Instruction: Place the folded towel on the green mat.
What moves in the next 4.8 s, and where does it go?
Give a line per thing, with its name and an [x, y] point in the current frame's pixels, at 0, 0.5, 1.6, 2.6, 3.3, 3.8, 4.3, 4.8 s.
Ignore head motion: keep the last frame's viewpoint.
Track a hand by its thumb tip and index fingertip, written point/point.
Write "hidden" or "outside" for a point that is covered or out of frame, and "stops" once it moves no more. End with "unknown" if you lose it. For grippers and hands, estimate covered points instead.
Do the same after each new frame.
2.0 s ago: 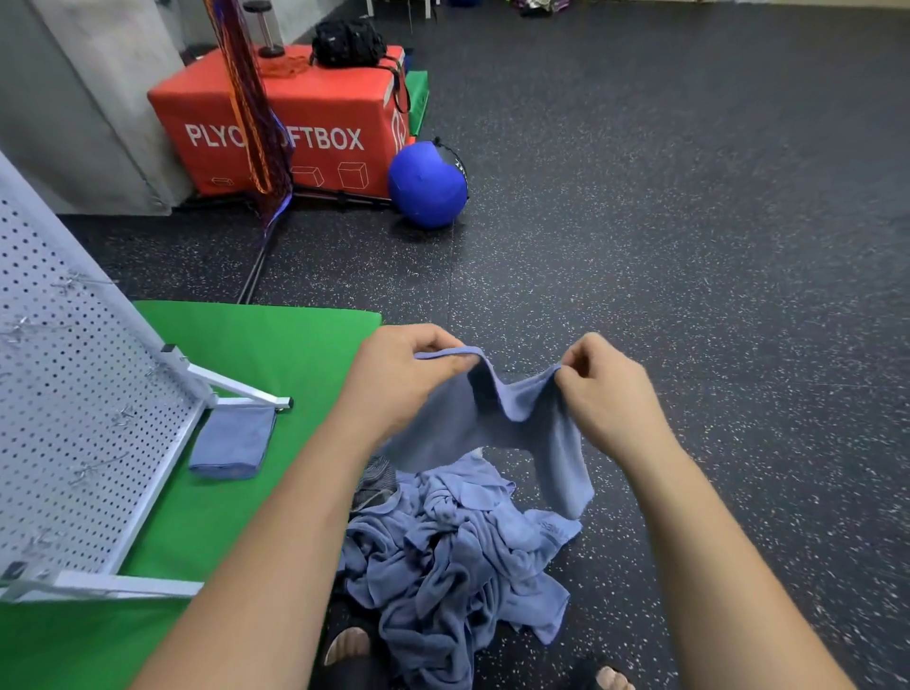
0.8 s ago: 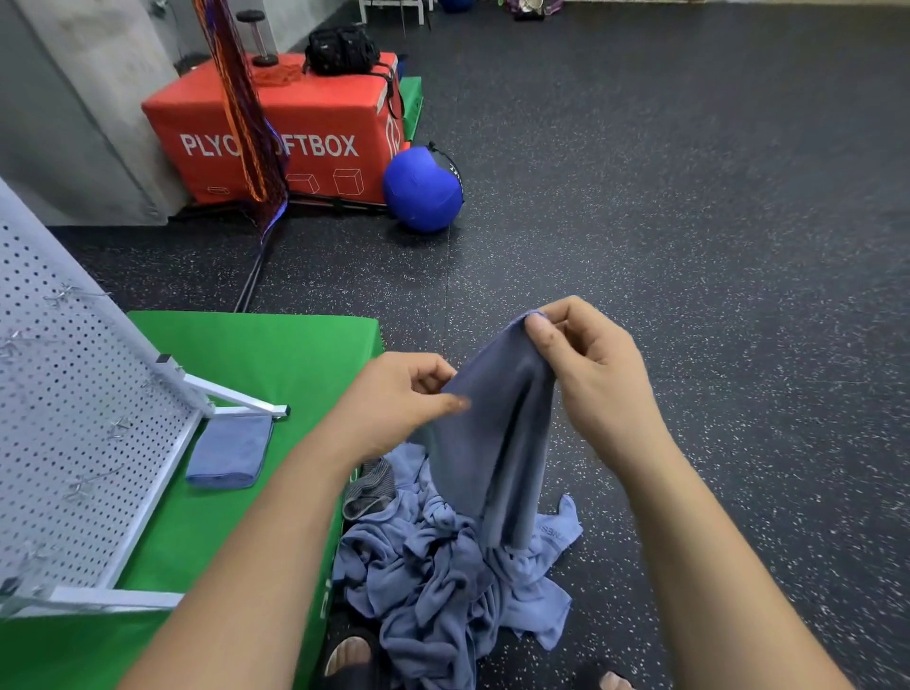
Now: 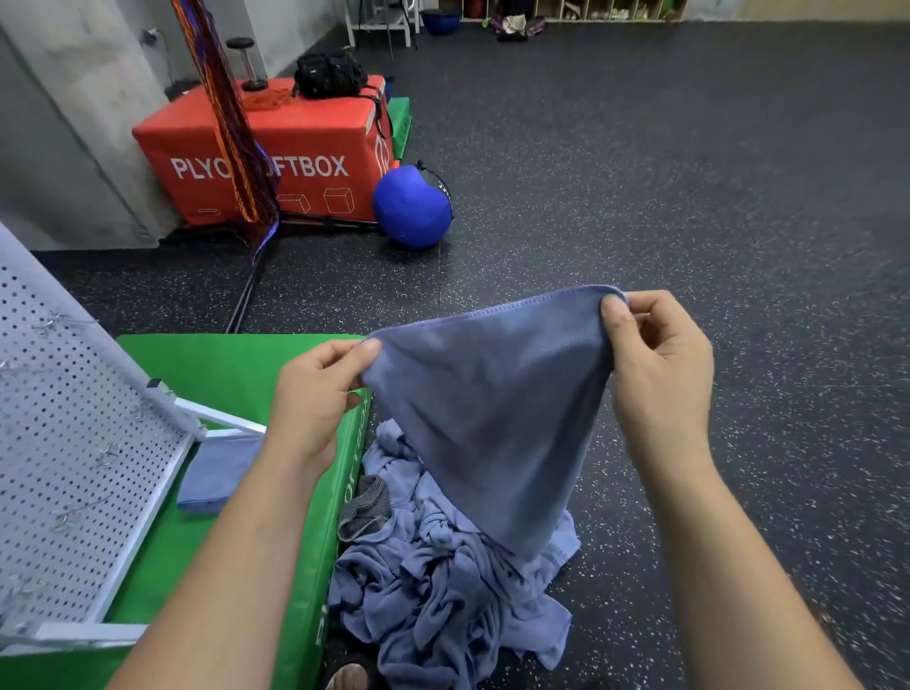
blue microfiber towel: [498, 398] [486, 448] [466, 466] [454, 445] [450, 416] [466, 417] [476, 423] [468, 461]
left hand: [375, 348]/[375, 356] [442, 373]/[437, 383] [453, 356]/[459, 352] [408, 358]/[432, 343] [373, 332]/[374, 309] [382, 330]/[391, 326] [407, 328]/[403, 316] [474, 374]/[462, 338]
right hand: [615, 300]/[604, 319] [521, 348]/[527, 370] [476, 376]/[457, 366] [468, 401]/[443, 390] [496, 387]/[508, 334] [547, 320]/[551, 308] [563, 307]/[560, 307] [478, 374]/[480, 338]

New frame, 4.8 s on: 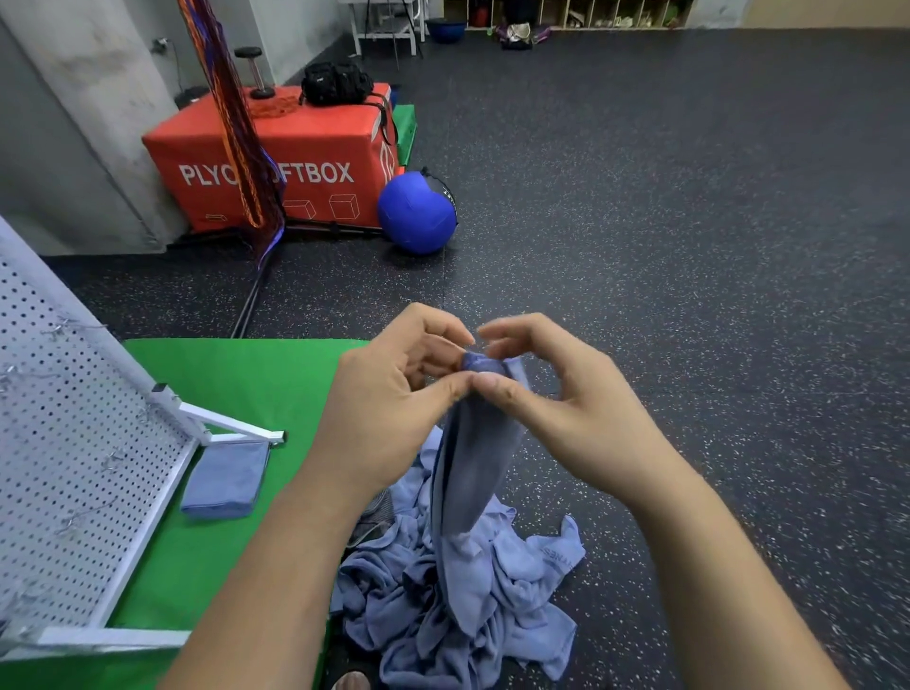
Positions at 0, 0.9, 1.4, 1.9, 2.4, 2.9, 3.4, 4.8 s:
blue microfiber towel: [472, 469] [539, 456] [571, 459] [565, 465] [542, 433] [532, 410] [530, 416] [473, 511]
left hand: [478, 382]/[467, 345] [515, 457]/[505, 434] [536, 458]/[513, 425] [538, 468]/[535, 459] [488, 449]/[483, 437] [431, 453]/[433, 442] [414, 474]/[413, 460] [432, 453]/[442, 452]
right hand: [483, 381]/[485, 345] [547, 326]/[562, 329] [594, 294]/[609, 300] [591, 294]/[607, 301] [624, 280]/[634, 288] [663, 264]/[672, 277] [655, 275]/[664, 287] [489, 420]/[473, 379]

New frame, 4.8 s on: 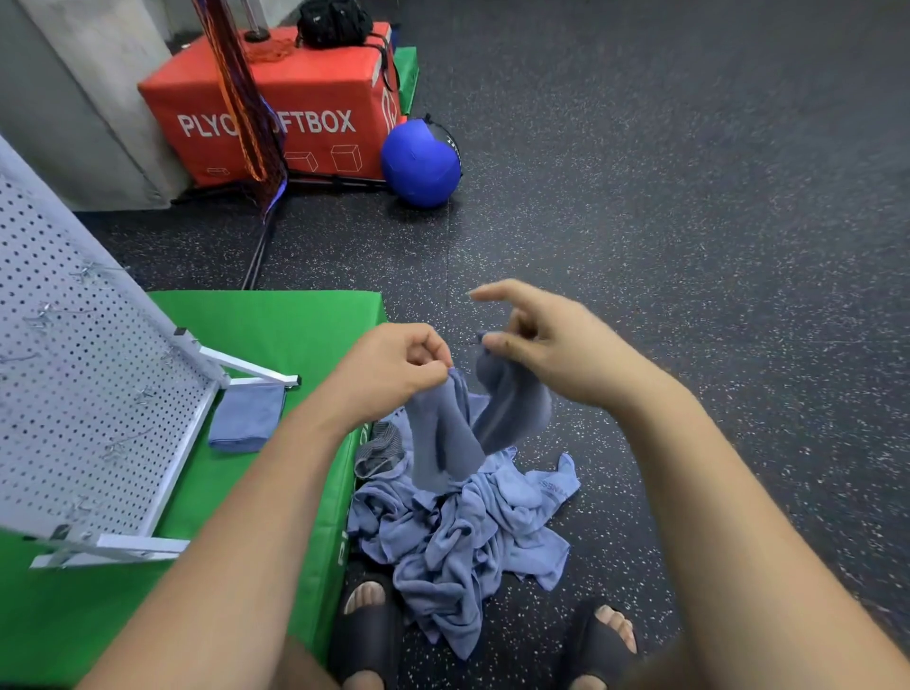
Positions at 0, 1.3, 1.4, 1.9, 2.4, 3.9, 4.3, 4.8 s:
blue microfiber towel: [473, 420] [509, 375] [512, 370] [522, 355] [516, 348] [450, 403] [447, 399] [445, 413]
left hand: [437, 374]/[446, 372] [445, 383]/[448, 372] [459, 386]/[472, 371] [448, 387]/[432, 381] [435, 370]/[406, 372] [420, 330]/[412, 339] [432, 343]/[439, 342] [454, 334]/[446, 335]
right hand: [488, 339]/[473, 302] [537, 313]/[535, 318] [543, 307]/[539, 311] [566, 290]/[560, 295] [592, 282]/[585, 288] [530, 302]/[530, 294] [468, 335]/[471, 308] [468, 348]/[467, 316]

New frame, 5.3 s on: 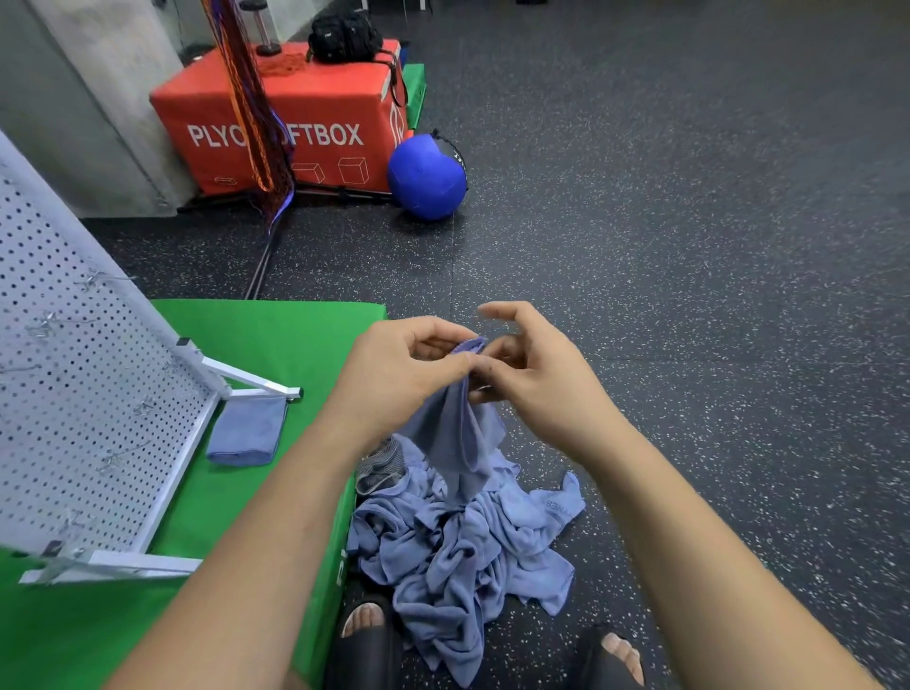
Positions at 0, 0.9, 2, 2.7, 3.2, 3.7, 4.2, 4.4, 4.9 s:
blue microfiber towel: [458, 424] [491, 407] [463, 413] [526, 393] [548, 375] [536, 343] [526, 331] [510, 337] [501, 372]
left hand: [471, 362]/[473, 345] [461, 383]/[462, 344] [471, 349]/[470, 340] [470, 418]/[472, 410] [500, 436]/[493, 408] [428, 381]/[421, 369] [387, 338]/[383, 339] [366, 324]/[370, 330] [393, 313]/[389, 343]
right hand: [479, 356]/[480, 317] [514, 360]/[510, 344] [481, 366]/[483, 340] [538, 297]/[542, 303] [568, 278]/[570, 287] [636, 253]/[634, 262] [666, 257]/[662, 270] [647, 269]/[644, 278] [623, 279]/[623, 288]

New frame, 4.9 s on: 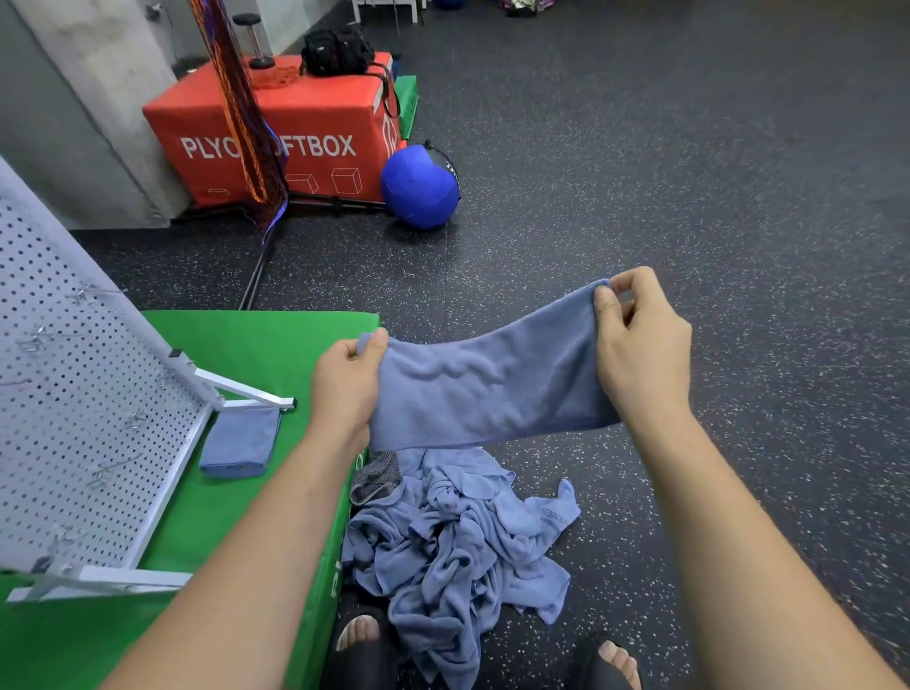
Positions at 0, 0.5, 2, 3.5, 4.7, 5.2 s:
blue microfiber towel: [491, 381] [472, 416] [452, 352] [393, 379] [202, 536] [215, 512]
left hand: [383, 324]/[380, 354] [465, 357]/[460, 355] [416, 338]/[451, 368] [334, 378]/[317, 330] [193, 504]/[196, 486] [187, 482]/[191, 472]
right hand: [607, 288]/[608, 297] [486, 338]/[498, 346] [488, 309]/[481, 299] [411, 354]/[427, 350] [237, 527]/[244, 521] [252, 493]/[267, 493]

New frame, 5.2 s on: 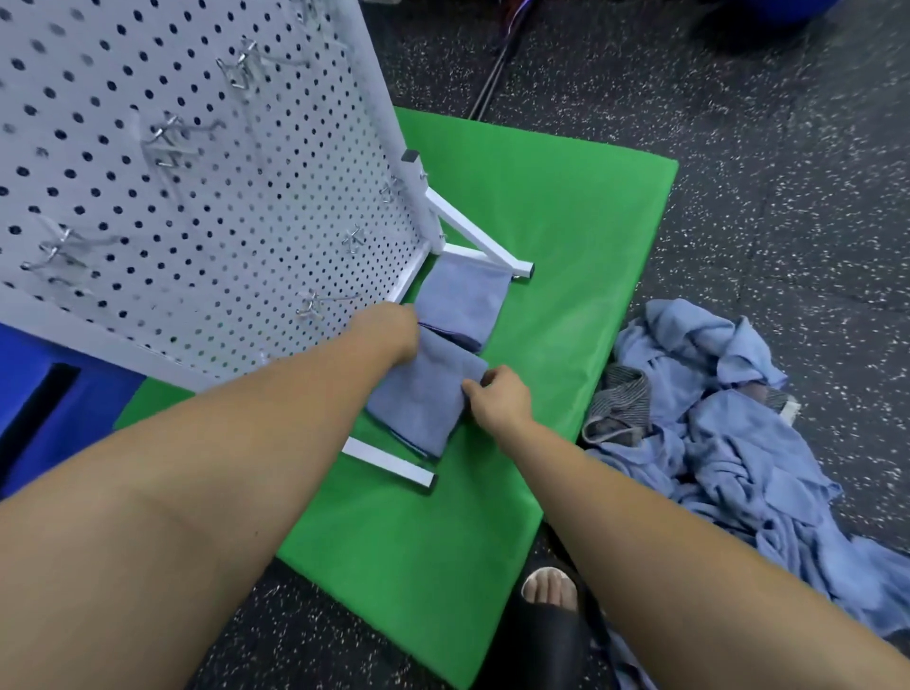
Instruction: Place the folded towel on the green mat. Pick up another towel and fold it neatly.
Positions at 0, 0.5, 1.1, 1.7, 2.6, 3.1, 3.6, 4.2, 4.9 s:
left hand: [397, 340]/[401, 327] [402, 370]/[376, 344] [605, 438]/[596, 419] [710, 520]/[704, 511] unknown
right hand: [466, 381]/[480, 384] [480, 397]/[483, 356] [706, 475]/[694, 465] [774, 548]/[781, 517] unknown

